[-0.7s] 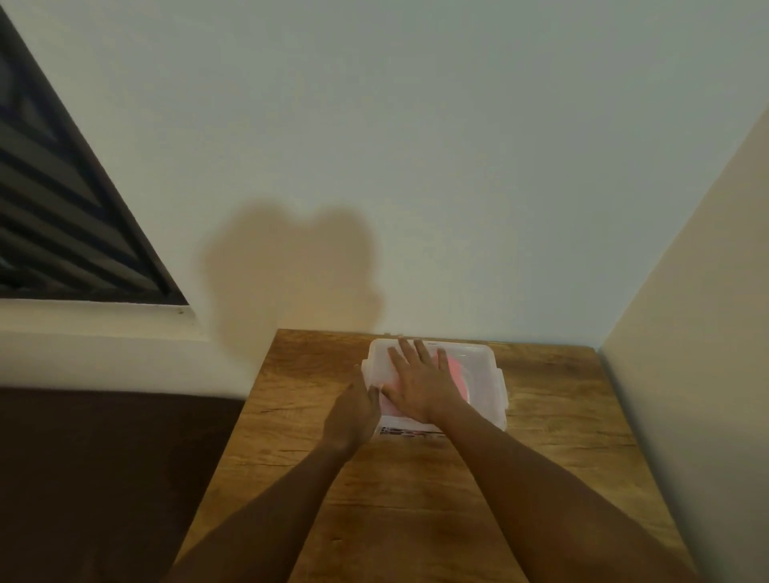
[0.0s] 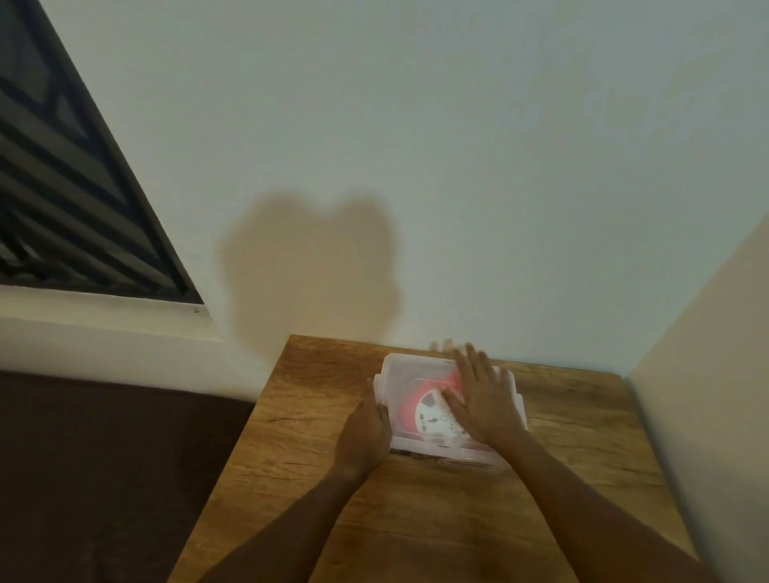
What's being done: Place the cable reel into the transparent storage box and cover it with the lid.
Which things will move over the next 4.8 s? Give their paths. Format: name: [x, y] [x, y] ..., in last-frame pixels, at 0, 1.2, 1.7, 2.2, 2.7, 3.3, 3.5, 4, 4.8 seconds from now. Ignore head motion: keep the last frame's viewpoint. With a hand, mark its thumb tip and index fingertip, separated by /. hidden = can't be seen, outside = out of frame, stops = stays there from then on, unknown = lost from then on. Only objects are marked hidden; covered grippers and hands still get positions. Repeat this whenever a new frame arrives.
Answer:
transparent lidded storage box with red cable reel inside: [448, 411] [446, 413] [444, 413] [443, 414] [442, 412] [442, 413] [442, 414] [444, 415] [569, 387]
left hand: [384, 400]/[377, 383] [388, 396]/[381, 394] [388, 399]/[382, 397] [387, 404]/[391, 398] [357, 377]/[374, 397] [381, 397]/[385, 393] [377, 397]/[380, 392] [386, 399]/[388, 392] [507, 365]/[502, 356]
right hand: [443, 382]/[457, 347] [509, 407]/[514, 400] [506, 419]/[525, 395] [511, 412]/[512, 392] [513, 412]/[523, 391] [513, 412]/[522, 391] [514, 412]/[516, 392] [511, 413]/[515, 393] [658, 389]/[660, 370]

